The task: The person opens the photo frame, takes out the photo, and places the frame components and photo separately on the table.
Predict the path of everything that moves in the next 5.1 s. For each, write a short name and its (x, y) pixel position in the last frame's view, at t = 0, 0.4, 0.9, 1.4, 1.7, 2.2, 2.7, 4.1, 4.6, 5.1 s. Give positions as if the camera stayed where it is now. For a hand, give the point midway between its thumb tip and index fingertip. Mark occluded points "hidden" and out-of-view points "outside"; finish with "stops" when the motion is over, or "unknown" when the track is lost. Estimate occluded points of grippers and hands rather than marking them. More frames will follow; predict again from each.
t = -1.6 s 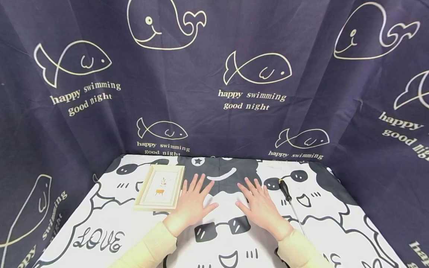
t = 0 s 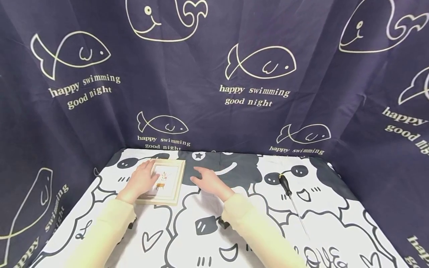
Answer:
light wooden photo frame: (162, 181) (162, 181) (162, 180) (162, 181) (162, 179) (162, 177) (168, 175) (181, 173) (188, 175) (190, 178)
left hand: (159, 167) (151, 172) (148, 178) (148, 178) (147, 176) (147, 176) (154, 176) (170, 177) (179, 161) (200, 155)
right hand: (196, 173) (185, 176) (181, 182) (182, 184) (182, 183) (183, 177) (186, 173) (196, 170) (200, 170) (200, 169)

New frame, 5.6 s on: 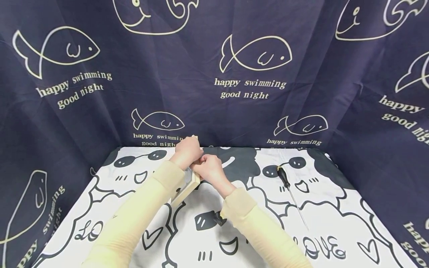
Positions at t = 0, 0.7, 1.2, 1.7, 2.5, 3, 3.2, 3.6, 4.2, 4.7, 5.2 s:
light wooden photo frame: (188, 177) (190, 177) (193, 175) (199, 175) (203, 173) (206, 173) (208, 174) (211, 176) (213, 179) (215, 181) (218, 187)
left hand: (201, 150) (201, 146) (204, 145) (210, 145) (210, 147) (209, 149) (209, 150) (205, 154) (201, 161) (202, 167) (204, 177)

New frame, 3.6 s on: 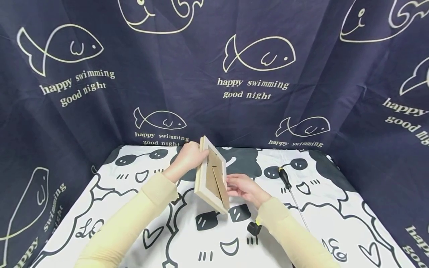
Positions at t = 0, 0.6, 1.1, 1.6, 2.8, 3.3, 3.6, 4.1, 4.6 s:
light wooden photo frame: (212, 176) (214, 179) (217, 181) (219, 187) (223, 192) stops
left hand: (208, 154) (203, 161) (204, 167) (205, 177) (212, 183) (211, 184) (210, 183) (211, 185) (208, 190)
right hand: (228, 180) (235, 180) (240, 179) (243, 181) (248, 187) (247, 187) (246, 187) (246, 188) (246, 180)

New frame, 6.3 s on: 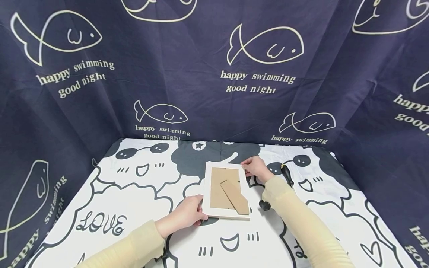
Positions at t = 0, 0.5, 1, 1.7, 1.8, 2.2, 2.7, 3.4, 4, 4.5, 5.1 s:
left hand: (209, 214) (208, 210) (206, 205) (205, 202) (205, 202) (202, 208) (201, 205) (203, 200) (203, 198) (206, 197) (206, 195)
right hand: (245, 167) (248, 168) (252, 171) (257, 176) (257, 176) (259, 178) (260, 179) (263, 182) (264, 184) (265, 181) (289, 168)

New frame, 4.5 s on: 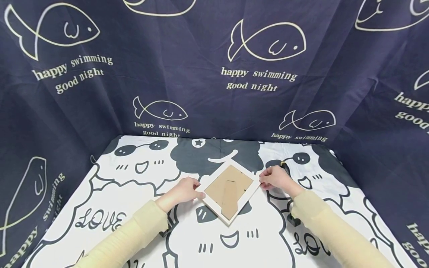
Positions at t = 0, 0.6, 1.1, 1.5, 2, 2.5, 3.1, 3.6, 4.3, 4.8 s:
black and yellow screwdriver: (286, 168) (286, 168) (284, 172) (284, 172) (285, 174) (280, 168) (275, 168) (274, 172) (261, 173) (259, 172)
right hand: (265, 179) (289, 165) (288, 167) (287, 166) (284, 157) (279, 144) (294, 145) (300, 153) (293, 160) (292, 161)

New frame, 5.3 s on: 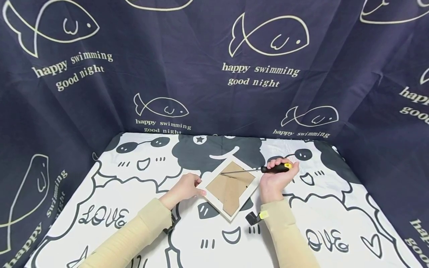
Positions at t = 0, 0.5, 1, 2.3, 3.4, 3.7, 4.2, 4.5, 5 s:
black and yellow screwdriver: (257, 170) (254, 172) (248, 165) (228, 151) (244, 151) (254, 155) (246, 152) (240, 153) (237, 155)
left hand: (207, 190) (207, 190) (206, 191) (208, 185) (209, 188) (209, 186) (220, 195) (236, 210) (242, 216)
right hand: (294, 161) (288, 163) (276, 153) (242, 113) (260, 127) (255, 136) (243, 154) (240, 155) (236, 157)

